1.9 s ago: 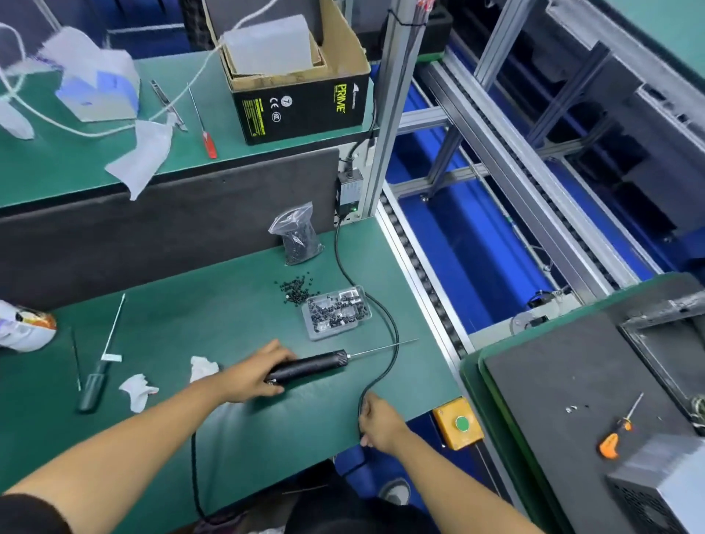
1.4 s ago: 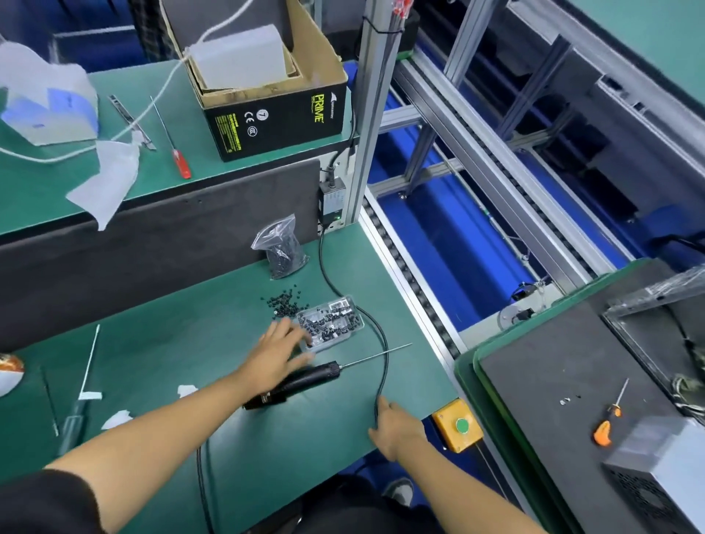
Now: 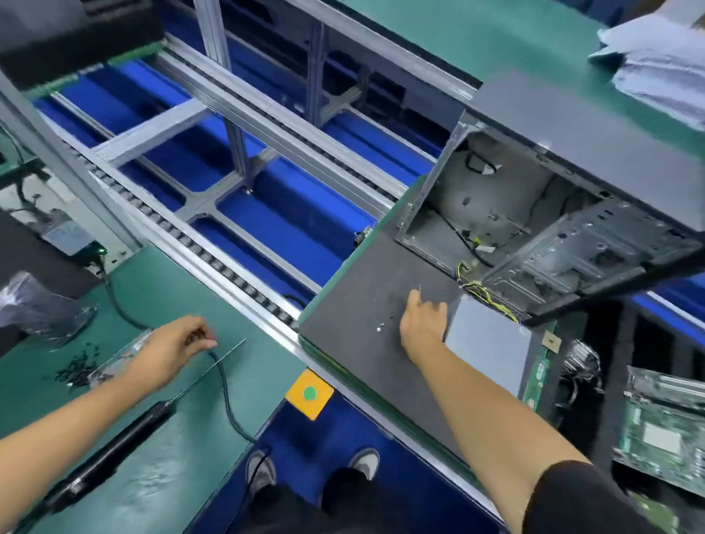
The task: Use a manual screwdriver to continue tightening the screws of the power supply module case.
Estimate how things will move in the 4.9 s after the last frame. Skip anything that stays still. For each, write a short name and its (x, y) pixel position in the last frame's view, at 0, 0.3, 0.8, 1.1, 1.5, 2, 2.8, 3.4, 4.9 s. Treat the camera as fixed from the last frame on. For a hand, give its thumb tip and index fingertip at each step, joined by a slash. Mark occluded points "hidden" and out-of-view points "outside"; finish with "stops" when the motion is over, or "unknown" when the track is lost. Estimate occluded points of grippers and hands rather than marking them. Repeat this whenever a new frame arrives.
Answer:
orange and black manual screwdriver: hidden (457, 269) (570, 296) (575, 301) (574, 316) (568, 359) (556, 375) (557, 381) (564, 381)
left hand: (213, 352)/(210, 346) (346, 307)/(346, 305) (491, 313)/(484, 305) (501, 320)/(497, 312) (510, 341)/(508, 330) (531, 404)/(519, 385) (525, 406)/(522, 394) (523, 398)/(516, 387) (519, 400)/(514, 388)
right hand: (416, 323)/(418, 297) (458, 268)/(467, 267) (583, 292)/(587, 292) (589, 298)/(592, 297) (587, 312)/(589, 312) (572, 362)/(573, 360) (568, 373)/(555, 363) (561, 380)/(545, 362) (565, 371)/(570, 370)

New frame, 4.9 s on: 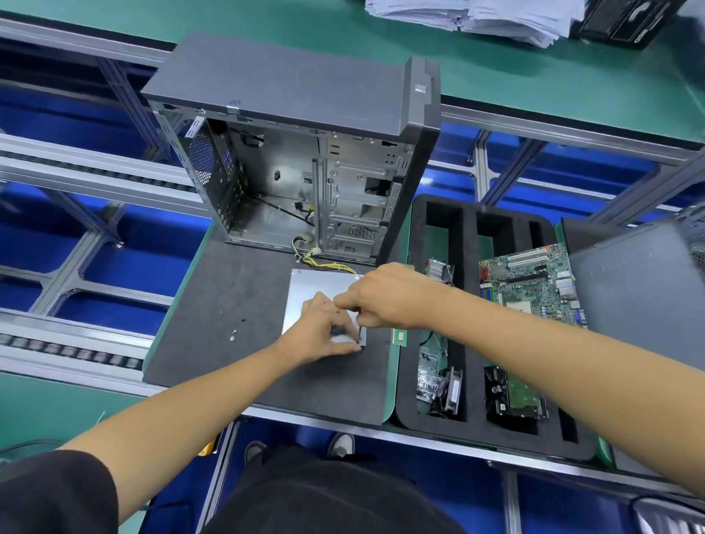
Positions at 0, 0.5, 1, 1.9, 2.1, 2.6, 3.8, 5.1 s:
right hand: (355, 311)/(359, 308) (348, 310)/(348, 304) (363, 310)/(359, 284) (356, 318)/(342, 317) (349, 306)/(357, 297) (358, 304)/(365, 291) (351, 315)/(340, 312) (346, 302)/(357, 291)

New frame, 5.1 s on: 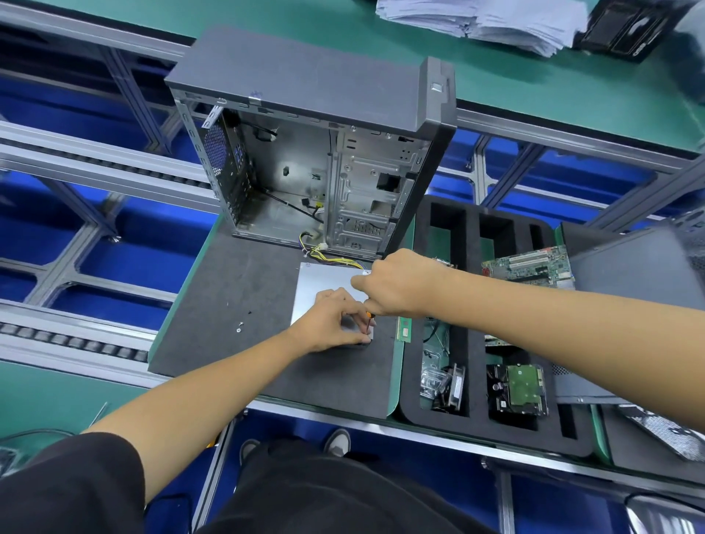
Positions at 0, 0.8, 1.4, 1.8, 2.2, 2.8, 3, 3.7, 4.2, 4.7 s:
orange and black manual screwdriver: (369, 316) (375, 316) (374, 309) (364, 300) (372, 308) (374, 315) (372, 315) (378, 308) (404, 292) (410, 302)
left hand: (369, 338)/(369, 327) (369, 337)/(372, 324) (371, 339)/(366, 331) (369, 339)/(368, 332) (370, 342)/(369, 332) (371, 342)/(373, 330) (368, 344)/(369, 330) (365, 338)/(372, 322) (368, 333)/(373, 322) (367, 320)/(371, 319)
right hand: (359, 294)/(368, 283) (374, 302)/(361, 298) (376, 307)/(373, 301) (360, 300)/(364, 291) (377, 299)/(378, 295) (377, 299)/(376, 293) (383, 301)/(368, 303) (387, 298)/(379, 287) (419, 281)/(408, 274) (421, 294)/(419, 287)

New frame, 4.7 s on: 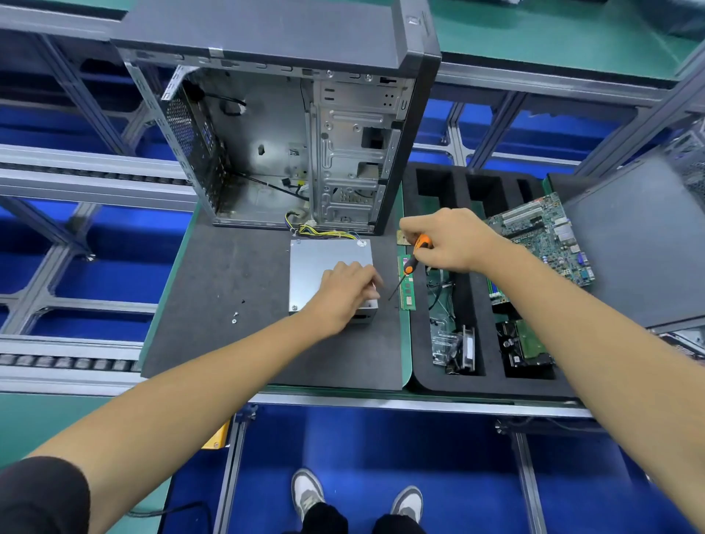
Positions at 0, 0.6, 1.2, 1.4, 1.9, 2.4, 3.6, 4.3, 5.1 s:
orange and black manual screwdriver: (413, 260) (392, 260) (369, 250) (366, 249) (317, 263) (169, 380) (130, 388) (154, 342) (380, 232)
left hand: (369, 289)/(373, 287) (294, 268)/(301, 271) (290, 268)/(293, 280) (271, 279)/(270, 285) (47, 466)/(35, 470) outside outside outside (350, 298)/(340, 291)
right hand: (423, 250)/(421, 242) (405, 262)/(398, 262) (379, 251)/(379, 252) (377, 252)/(375, 252) (331, 269)/(323, 257) (183, 384)/(167, 379) (144, 387)/(133, 381) (167, 342)/(153, 339) (386, 226)/(385, 222)

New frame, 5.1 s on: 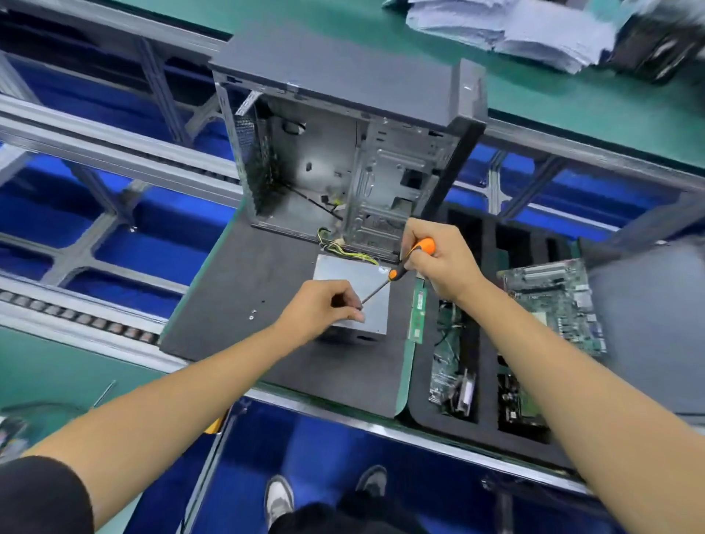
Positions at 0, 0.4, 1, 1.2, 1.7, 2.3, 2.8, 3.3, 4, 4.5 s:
orange and black manual screwdriver: (402, 266) (401, 277) (397, 293) (400, 297) (394, 301) (394, 299) (386, 294) (385, 309) (392, 307) (389, 301)
left hand: (363, 320)/(355, 312) (369, 321)/(364, 314) (382, 326)/(377, 321) (389, 333)/(381, 327) (385, 334)/(378, 328) (387, 335)/(379, 328) (387, 332)/(379, 330) (386, 332)/(380, 328) (386, 334)/(379, 328) (385, 327)/(384, 324)
right hand: (409, 262)/(409, 259) (406, 270)/(405, 267) (400, 288)/(399, 285) (403, 291)/(399, 287) (391, 295)/(395, 294) (394, 296)/(398, 290) (384, 294)/(387, 291) (377, 291)/(387, 285) (400, 292)/(381, 293) (395, 288)/(383, 282)

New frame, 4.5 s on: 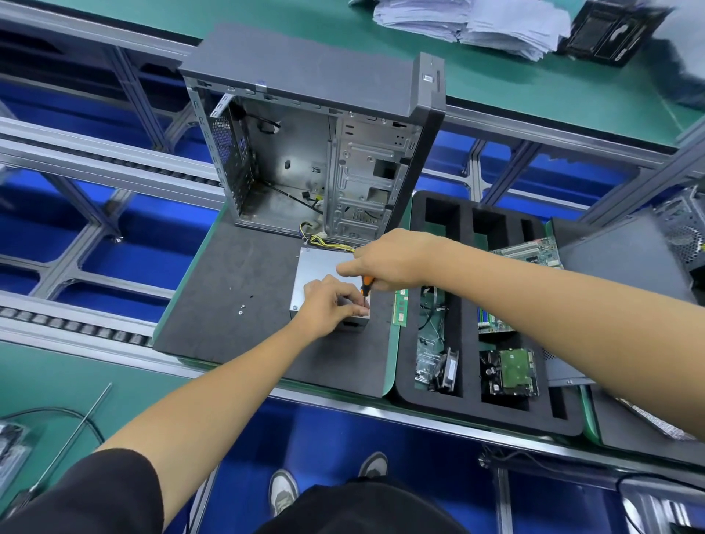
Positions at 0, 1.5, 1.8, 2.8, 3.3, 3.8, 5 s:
orange and black manual screwdriver: (367, 285) (369, 287) (373, 285) (371, 288) (370, 286) (360, 284) outside
left hand: (367, 311)/(365, 308) (374, 303)/(378, 282) (375, 301)/(375, 284) (384, 308)/(378, 292) (377, 312)/(372, 287) (378, 306)/(367, 293) outside
right hand: (371, 273)/(360, 267) (368, 279)/(360, 273) (373, 284)/(360, 271) (368, 285)/(362, 274) (365, 279)/(365, 269) (355, 281)/(354, 270) outside

